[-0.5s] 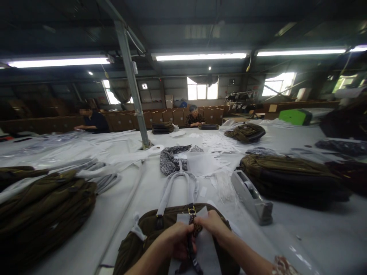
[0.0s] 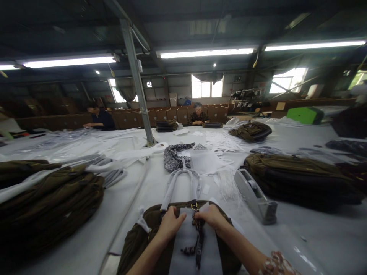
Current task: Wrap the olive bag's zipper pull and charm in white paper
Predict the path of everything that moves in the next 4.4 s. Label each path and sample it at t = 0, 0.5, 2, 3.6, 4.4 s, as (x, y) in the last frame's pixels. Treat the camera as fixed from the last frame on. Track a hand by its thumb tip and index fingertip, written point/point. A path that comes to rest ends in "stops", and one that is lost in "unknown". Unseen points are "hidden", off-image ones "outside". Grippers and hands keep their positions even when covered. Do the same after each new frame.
dark braided bag charm with gold clasp: (198, 235) (200, 235) (194, 223) (199, 237) (196, 237)
left hand: (187, 213)/(180, 211) (196, 217)/(198, 217) (201, 229)/(201, 223) (197, 218)/(199, 217) (195, 217)/(199, 213)
right hand: (197, 216)/(196, 215) (197, 214)/(196, 215) (206, 229)/(200, 234) (205, 218)/(204, 225) (199, 224)/(196, 217)

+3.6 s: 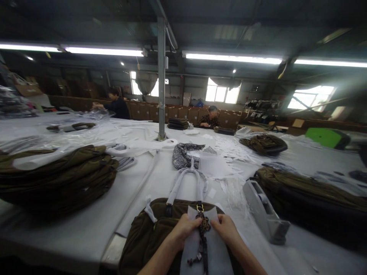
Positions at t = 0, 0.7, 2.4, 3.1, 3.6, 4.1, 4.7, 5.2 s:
dark braided bag charm with gold clasp: (203, 239) (202, 238) (204, 238) (197, 243) (196, 258) (195, 253) (184, 260) hidden
white wrapping paper sheet: (204, 246) (203, 242) (203, 241) (194, 247) (198, 248) (197, 241) (192, 244) (195, 244)
left hand: (205, 220)/(205, 219) (203, 218)/(206, 215) (206, 221)/(204, 221) (206, 215)/(204, 219) (202, 215)/(201, 219) (201, 215)/(201, 222) (195, 223)/(193, 227) (191, 224)/(194, 222)
right hand: (211, 221)/(209, 228) (205, 226)/(202, 219) (209, 223)/(205, 223) (203, 236)/(201, 221) unknown

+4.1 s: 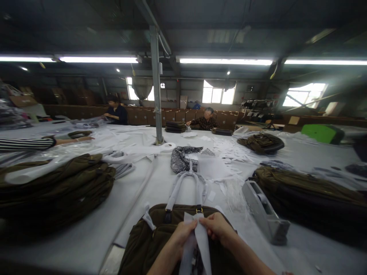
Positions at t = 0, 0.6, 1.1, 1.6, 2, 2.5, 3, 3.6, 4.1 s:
dark braided bag charm with gold clasp: (195, 258) (184, 267) hidden hidden hidden (190, 265) hidden hidden hidden
white wrapping paper sheet: (197, 246) (192, 249) (195, 249) (199, 250) (199, 233) (192, 250) (196, 247) (195, 241) (195, 233)
left hand: (200, 218)/(201, 226) (194, 228)/(192, 231) (191, 229)/(194, 226) (194, 229)/(200, 227) (198, 242)/(198, 222) (200, 213)/(197, 229) (203, 223)/(203, 224) (201, 223)/(201, 223) (198, 225)/(198, 224)
right hand: (199, 218)/(205, 229) (197, 224)/(200, 226) (197, 221)/(199, 223) (196, 222)/(198, 223) unknown

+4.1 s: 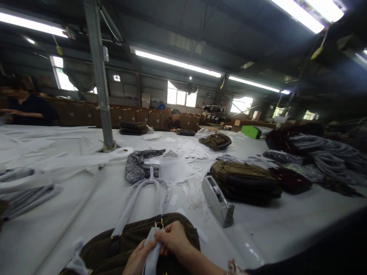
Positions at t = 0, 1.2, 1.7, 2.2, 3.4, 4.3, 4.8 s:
white wrapping paper sheet: (152, 252) hidden (153, 250) (152, 253) (155, 265) (144, 266) (150, 264)
piece of clear tape: hidden (225, 197) (227, 199) (235, 215) hidden hidden hidden
right hand: (157, 234)/(159, 242) (226, 197)/(228, 206) (230, 200)/(230, 204) (236, 215)/(237, 223) (154, 234)/(162, 242) (159, 234)/(162, 231) (161, 236)/(164, 240)

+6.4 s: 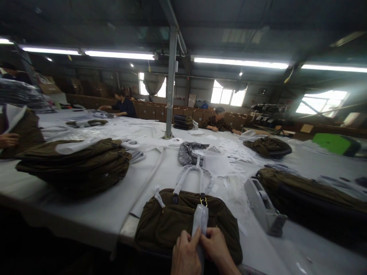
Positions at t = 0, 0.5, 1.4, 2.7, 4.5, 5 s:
white wrapping paper sheet: (200, 235) (198, 237) (195, 239) (195, 239) (197, 226) (197, 226)
piece of clear tape: hidden hidden hidden hidden (272, 206) (283, 226)
left hand: (189, 250)/(199, 229) (188, 251)/(199, 229) (183, 255)/(196, 238) (195, 231)/(189, 226) unknown
right hand: (197, 231)/(197, 243) (196, 227)/(198, 241) (197, 225)/(204, 240) (199, 223)/(203, 221) (272, 204)/(275, 211) (284, 223)/(283, 229)

